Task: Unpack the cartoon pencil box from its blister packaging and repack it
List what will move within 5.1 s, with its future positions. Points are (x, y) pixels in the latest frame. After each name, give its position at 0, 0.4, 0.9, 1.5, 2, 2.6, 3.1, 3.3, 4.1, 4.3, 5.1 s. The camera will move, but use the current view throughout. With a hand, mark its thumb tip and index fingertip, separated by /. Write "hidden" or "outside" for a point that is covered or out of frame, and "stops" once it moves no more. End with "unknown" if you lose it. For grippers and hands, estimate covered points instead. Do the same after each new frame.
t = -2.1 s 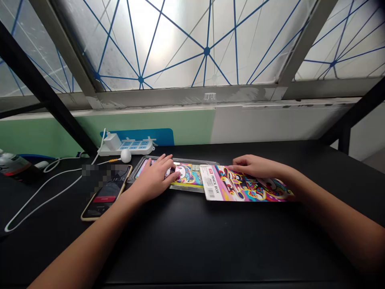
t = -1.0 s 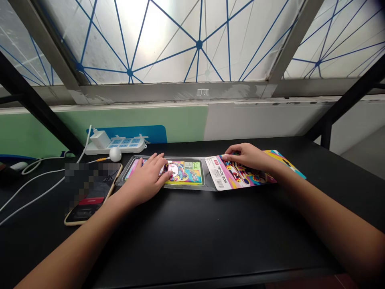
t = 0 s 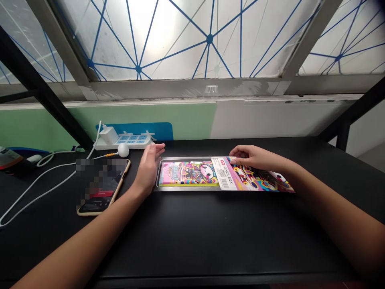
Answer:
colorful printed backing card: (251, 175) (230, 174) (199, 174) (205, 172) (203, 173) (194, 172) (196, 176) (193, 182) (196, 187) (200, 188) (198, 153)
clear plastic blister tray: (197, 173) (186, 175) hidden hidden hidden (194, 158) (196, 168) (192, 168) (196, 172) (200, 172) (199, 170)
green cartoon pencil box: (196, 173) (183, 175) hidden hidden hidden (194, 158) (194, 168) (192, 168) (195, 171) (198, 172) (199, 171)
left hand: (152, 142)/(163, 145) (143, 142)/(163, 143) (152, 146)/(158, 145) (162, 156)/(157, 147) (160, 145)/(165, 149) (140, 150)/(156, 149) (160, 177)/(169, 174) (164, 177)/(175, 176) (184, 182)/(183, 160) (183, 183)/(184, 159) (190, 184)/(197, 159)
right hand: (230, 162)/(231, 160) (206, 162)/(206, 152) (174, 162)/(176, 151) (225, 158)/(223, 158) (223, 157)/(224, 154) (227, 165)/(237, 162) (228, 176)/(234, 169) (224, 182)/(219, 166) (218, 186)/(211, 168) (220, 176)/(215, 157) (221, 165)/(221, 149)

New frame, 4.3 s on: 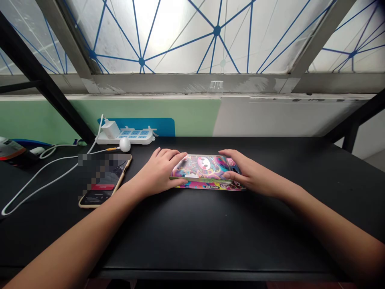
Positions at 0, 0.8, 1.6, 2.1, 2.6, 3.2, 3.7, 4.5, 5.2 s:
colorful printed backing card: (202, 185) (201, 149) (200, 159) (201, 167) (204, 166) (227, 166) (246, 170) (270, 177) (196, 187)
clear plastic blister tray: (202, 169) (201, 167) (199, 167) hidden hidden hidden (191, 164) (183, 160) (192, 156)
green cartoon pencil box: (200, 169) (201, 167) (199, 167) hidden hidden hidden (189, 165) (184, 160) (189, 155)
left hand: (184, 180)/(187, 156) (192, 180)/(200, 155) (185, 171)/(186, 161) (194, 184)/(189, 156) (193, 180)/(183, 153) (192, 180)/(183, 153) (191, 179)/(182, 152) (176, 163)/(172, 148) (181, 168)/(179, 149)
right hand: (223, 173)/(218, 154) (224, 163)/(224, 146) (222, 171)/(218, 160) (209, 189)/(200, 170) (220, 202)/(207, 170) (191, 197)/(185, 166) (225, 177)/(211, 163) (258, 190)/(237, 175) (162, 213)/(157, 189)

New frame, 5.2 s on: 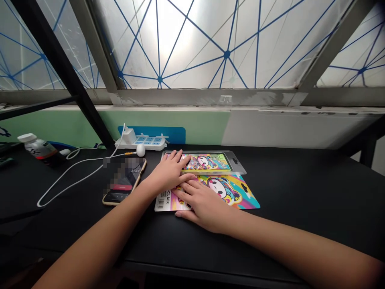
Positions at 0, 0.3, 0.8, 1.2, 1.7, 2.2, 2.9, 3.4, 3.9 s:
colorful printed backing card: (206, 193) (206, 194) (206, 195) (204, 178) stops
green cartoon pencil box: (200, 162) (200, 162) (203, 165) (201, 166) (201, 166) (200, 164) (206, 200) (209, 201) (212, 206)
left hand: (192, 174)/(190, 156) (183, 172)/(191, 160) (190, 171)/(191, 161) (191, 171)/(189, 159) (191, 171)/(188, 155) (187, 165)/(183, 147) (175, 209)/(185, 193) (176, 217)/(171, 187) (177, 217)/(167, 179)
right hand: (176, 214)/(171, 192) (180, 213)/(173, 194) (179, 206)/(180, 198) (215, 163)/(217, 160) (214, 168)/(217, 160) (214, 169)/(220, 157) (250, 210)/(245, 210) (235, 228)/(233, 195) (245, 198)/(238, 191)

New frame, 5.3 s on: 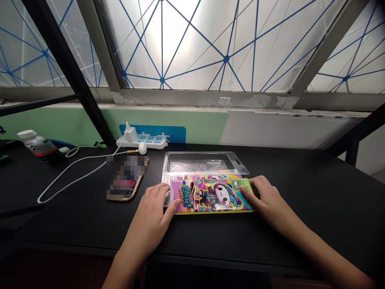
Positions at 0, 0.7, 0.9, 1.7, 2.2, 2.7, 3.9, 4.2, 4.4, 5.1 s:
colorful printed backing card: (206, 174) (206, 174) (206, 174) (206, 174) (206, 174) (206, 174) (207, 188) (209, 189) (215, 193) (252, 183)
clear plastic blister tray: (205, 163) (205, 163) (205, 163) (205, 163) (205, 163) (205, 163) (204, 160) (196, 157) (195, 158) (194, 163)
green cartoon pencil box: (211, 196) (209, 193) (209, 192) (212, 202) (214, 195) (210, 173) (201, 159) (194, 157) (193, 158) (192, 165)
left hand: (178, 198)/(174, 189) (176, 204)/(172, 175) (177, 204)/(172, 175) (180, 207)/(176, 183) (169, 198)/(174, 180) (183, 187)/(173, 165) (199, 170)/(191, 155) (191, 165)/(184, 153) (188, 164)/(182, 154) (188, 164)/(185, 165)
right hand: (241, 187)/(245, 191) (202, 182)/(204, 183) (204, 179)/(204, 180) (250, 226)/(235, 199) (250, 196)/(242, 175) (242, 184)/(241, 160) (211, 215)/(198, 188) (215, 208)/(205, 182) (217, 188)/(215, 178) (240, 166)/(250, 174)

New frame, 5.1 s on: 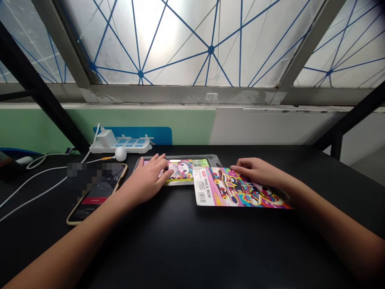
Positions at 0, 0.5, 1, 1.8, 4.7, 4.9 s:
colorful printed backing card: (244, 188) (255, 190) (266, 181) (256, 187) (186, 193) (188, 195)
clear plastic blister tray: (178, 170) (180, 178) (182, 178) (182, 182) (180, 178) (183, 178)
green cartoon pencil box: (177, 171) (178, 178) (180, 178) (181, 182) (186, 177) (188, 177)
left hand: (172, 171)/(170, 171) (176, 177)/(175, 176) (179, 180)/(177, 175) (182, 181)/(180, 176) (182, 186)/(174, 166) (185, 192)/(176, 165)
right hand: (230, 169)/(241, 177) (222, 173)/(226, 176) (231, 163)/(236, 169) (224, 164)/(231, 172) (208, 193)/(208, 192) (207, 186)/(204, 174)

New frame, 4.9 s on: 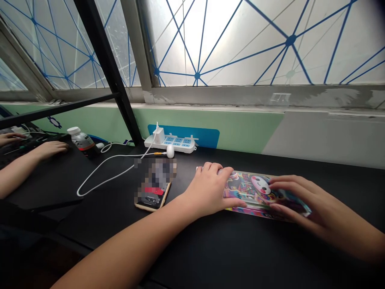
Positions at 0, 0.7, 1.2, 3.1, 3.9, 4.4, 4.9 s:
colorful printed backing card: (250, 210) (259, 176) (247, 180) hidden (325, 200) hidden hidden
clear plastic blister tray: (250, 191) (259, 188) hidden (242, 187) (249, 187) (250, 184) (253, 180)
green cartoon pencil box: (248, 189) (259, 188) hidden (239, 187) (246, 187) (249, 184) (250, 179)
left hand: (246, 207)/(233, 173) (247, 190)/(249, 172) (240, 197)/(234, 194) (255, 208)/(232, 172) (255, 207)/(243, 179) (240, 187)/(236, 174) (239, 183)/(237, 171)
right hand: (275, 207)/(269, 190) (287, 198)/(295, 184) (270, 207)/(261, 191) unknown

